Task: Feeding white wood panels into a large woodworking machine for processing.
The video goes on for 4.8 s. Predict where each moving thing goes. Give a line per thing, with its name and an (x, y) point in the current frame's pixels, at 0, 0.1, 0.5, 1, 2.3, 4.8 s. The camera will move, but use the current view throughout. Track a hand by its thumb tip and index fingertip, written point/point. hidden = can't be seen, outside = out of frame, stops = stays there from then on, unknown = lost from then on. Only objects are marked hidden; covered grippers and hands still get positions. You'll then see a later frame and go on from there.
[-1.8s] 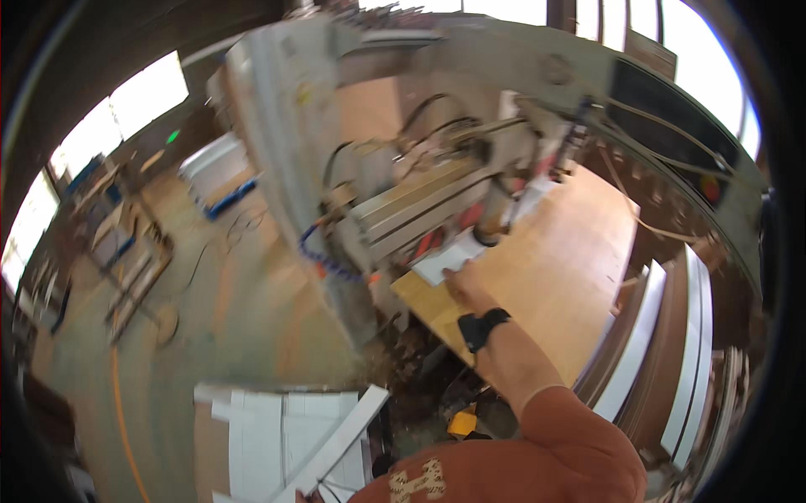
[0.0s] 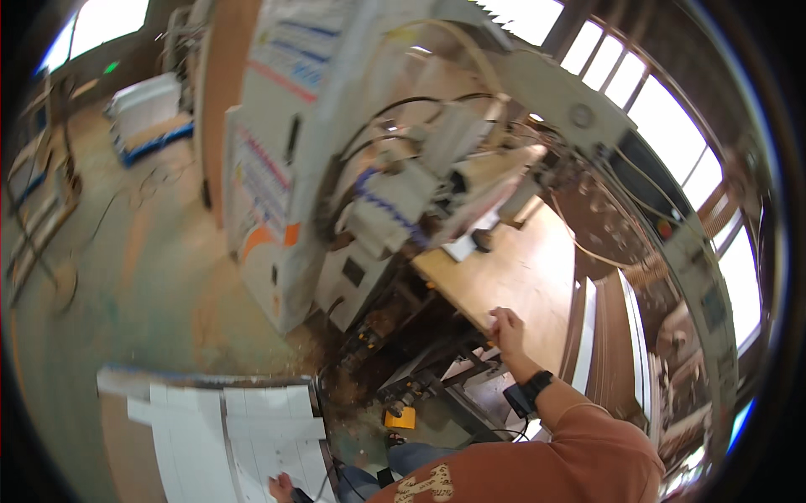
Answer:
long white wood panel: (489, 221) (489, 221) (489, 221) (489, 221) (489, 221) (287, 487)
long white wood panel: (587, 334) (587, 334) (587, 334) (592, 345) (551, 286) (529, 214)
left hand: (274, 469)/(274, 466) (303, 457)/(294, 453) (272, 449)/(268, 444) (459, 288)/(456, 289) (510, 293)/(503, 295) outside
right hand: (508, 312)/(501, 317) (523, 315)/(516, 320) (569, 376)/(590, 371) (580, 378)/(582, 378) (566, 322)/(558, 318) (458, 254)/(462, 257)

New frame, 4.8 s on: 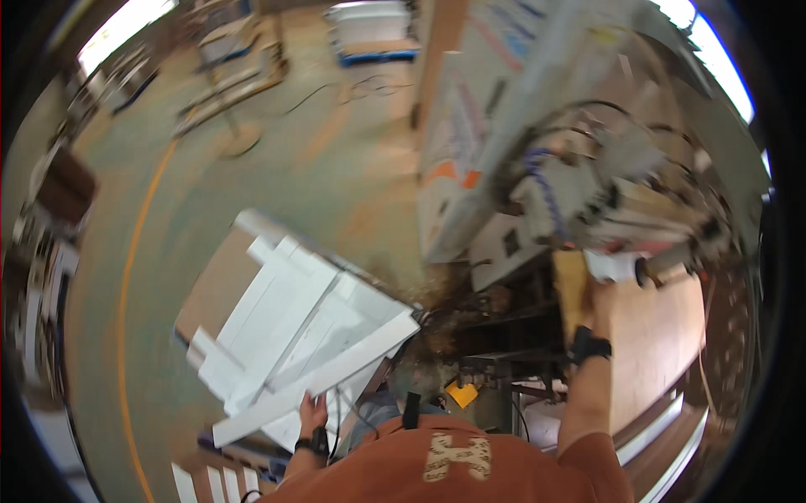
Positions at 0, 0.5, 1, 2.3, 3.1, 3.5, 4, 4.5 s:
long white wood panel: (317, 381) (274, 357) (303, 325) hidden hidden hidden hidden hidden
long white wood panel: (657, 265) (640, 264) (640, 264) (640, 264) (640, 264) (640, 264) (645, 265) (534, 307)
long white wood panel: (652, 428) (652, 428) (652, 428) (640, 440) (653, 359) (654, 348) (654, 346) (655, 356)
left hand: (305, 402)/(306, 397) (271, 362)/(276, 361) (284, 365)/(282, 366) (515, 267)/(516, 269) (577, 312)/(574, 304) (569, 277)/(547, 262) (581, 273)/(569, 264) (345, 296)/(347, 288)
right hand: (579, 268)/(582, 274) (585, 329)/(584, 327) (588, 336)/(579, 339) (586, 459)/(606, 470) (628, 384)/(631, 378) (617, 376)/(626, 371) (624, 379)/(629, 373) (627, 393)/(637, 385)

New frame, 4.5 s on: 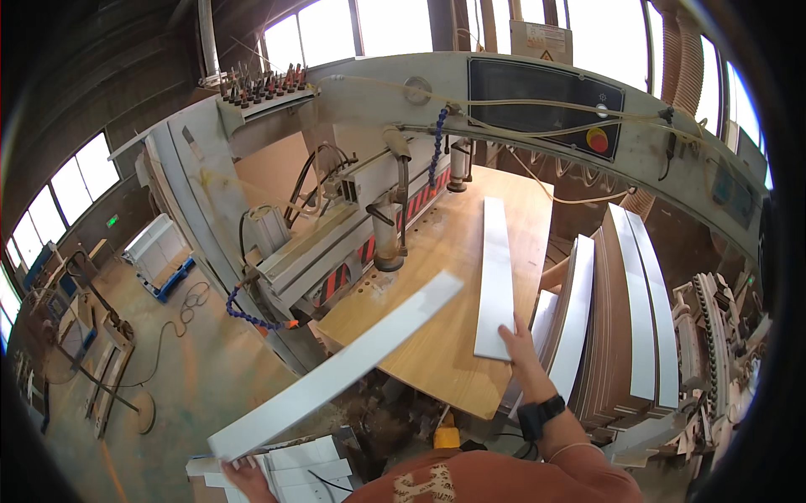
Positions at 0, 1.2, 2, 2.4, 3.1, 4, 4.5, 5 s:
long white wood panel: (343, 366) outside outside (257, 497) hidden hidden hidden hidden
long white wood panel: (496, 274) (412, 230) (411, 244) (411, 244) (411, 244) (411, 244) (411, 244) (417, 237)
long white wood panel: (577, 317) (577, 317) (577, 317) (577, 317) (576, 324) (479, 285) stops
left hand: (233, 455)/(234, 450) outside outside outside (337, 323)/(342, 322) (364, 313)/(359, 309) (358, 302)/(361, 308) (373, 308)/(365, 302)
right hand: (498, 326)/(506, 309) (372, 300)/(390, 291) (410, 326)/(415, 330) (397, 342)/(399, 345) (551, 384)/(587, 371) (472, 334)/(492, 320) (474, 331)/(486, 322) (476, 326)/(486, 318)

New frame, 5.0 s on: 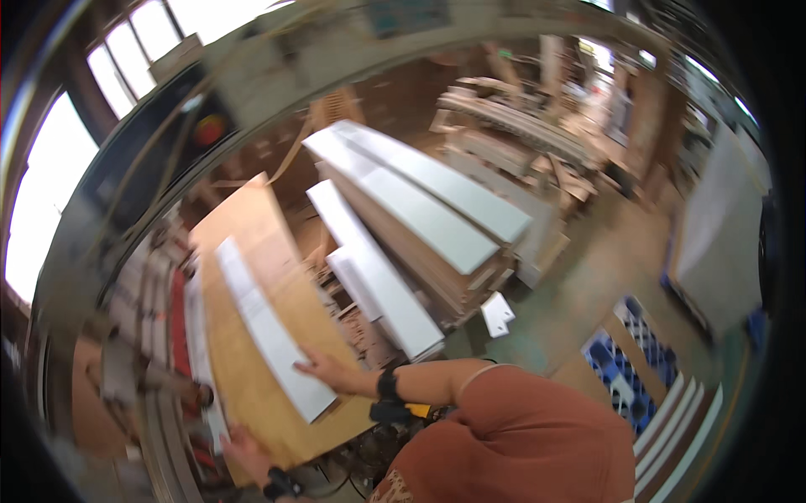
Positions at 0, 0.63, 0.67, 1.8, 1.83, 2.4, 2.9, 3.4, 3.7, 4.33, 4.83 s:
long white wood panel: (198, 350) outside outside outside outside outside hidden hidden hidden hidden hidden
long white wood panel: (266, 327) (229, 336) (223, 343) (194, 354) (201, 359) stops
long white wood panel: (373, 267) (373, 267) (373, 267) (373, 267) (373, 267) (373, 267) (373, 267) (377, 260) (361, 272) (256, 326) (254, 327)
left hand: (237, 432)/(231, 432) outside outside outside outside outside outside (249, 451)/(253, 447) (267, 420)/(270, 419) (267, 423)/(272, 421) (265, 425)/(260, 423)
right hand: (297, 364)/(300, 345) (258, 356)/(254, 342) (251, 364)/(247, 350) (236, 419)/(235, 401) (239, 420)/(239, 404) (284, 425)/(289, 423) (336, 341)/(340, 332) (421, 322)/(440, 290) (394, 327)/(397, 316) (303, 365)/(301, 361) (303, 368)/(300, 361)

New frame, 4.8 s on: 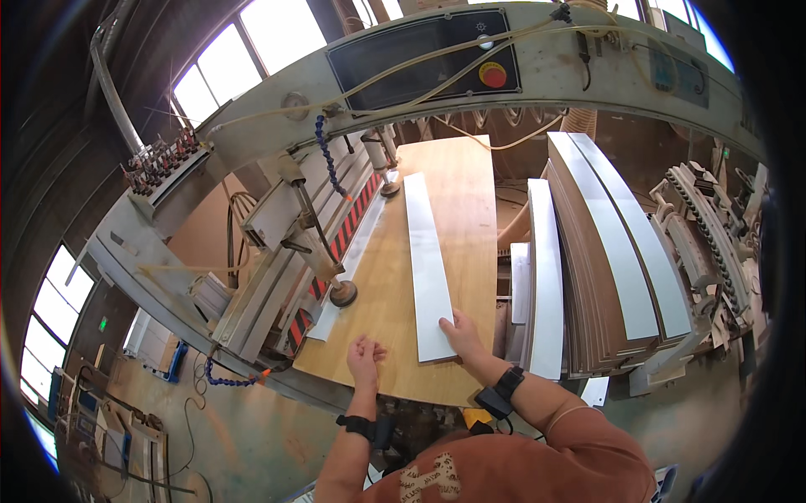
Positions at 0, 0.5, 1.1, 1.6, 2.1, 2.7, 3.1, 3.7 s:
long white wood panel: (353, 257) (353, 257) (358, 284) (331, 495) outside outside outside hidden
long white wood panel: (427, 262) (425, 265) (427, 262) (356, 263) (342, 272) (354, 256) stops
left hand: (370, 342)/(365, 338) (340, 330)/(325, 338) (343, 391)/(341, 390) outside outside outside outside outside
right hand: (442, 322)/(442, 315) (439, 327)/(444, 312) (451, 314)/(454, 297) (349, 318)/(362, 297) (333, 338)/(344, 330) (367, 333)/(371, 322) (383, 345)/(388, 343) (540, 325)/(570, 303)

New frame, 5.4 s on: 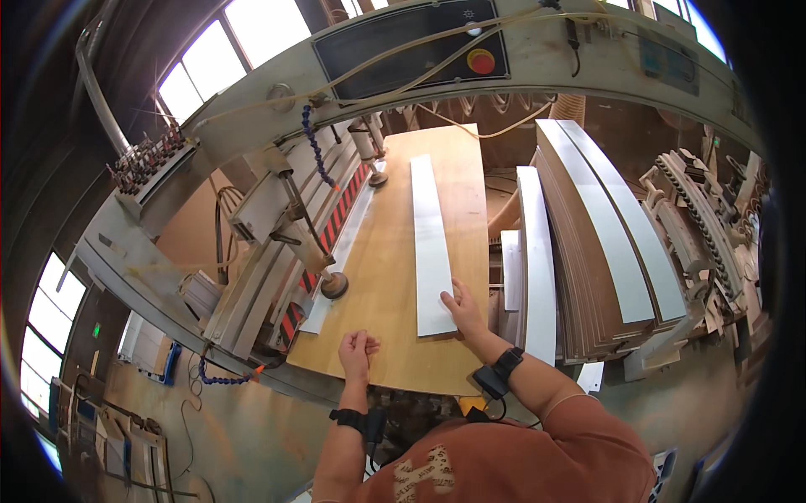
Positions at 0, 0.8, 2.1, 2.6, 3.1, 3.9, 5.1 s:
long white wood panel: (344, 246) (344, 246) outside outside outside hidden hidden
long white wood panel: (431, 241) (430, 239) (333, 263) (341, 247) stops
long white wood panel: (539, 258) (539, 258) (539, 258) (539, 258) (539, 258) (536, 261) (434, 250)
left hand: (360, 333)/(365, 335) (334, 318)/(318, 330) outside outside outside (301, 425)/(307, 420) (352, 332)/(355, 334)
right hand: (444, 294)/(450, 281) (448, 294)/(453, 281) (324, 332)/(328, 319) (348, 322)/(351, 307) (388, 340)/(393, 340) (524, 333)/(553, 301) (449, 294)/(456, 279)

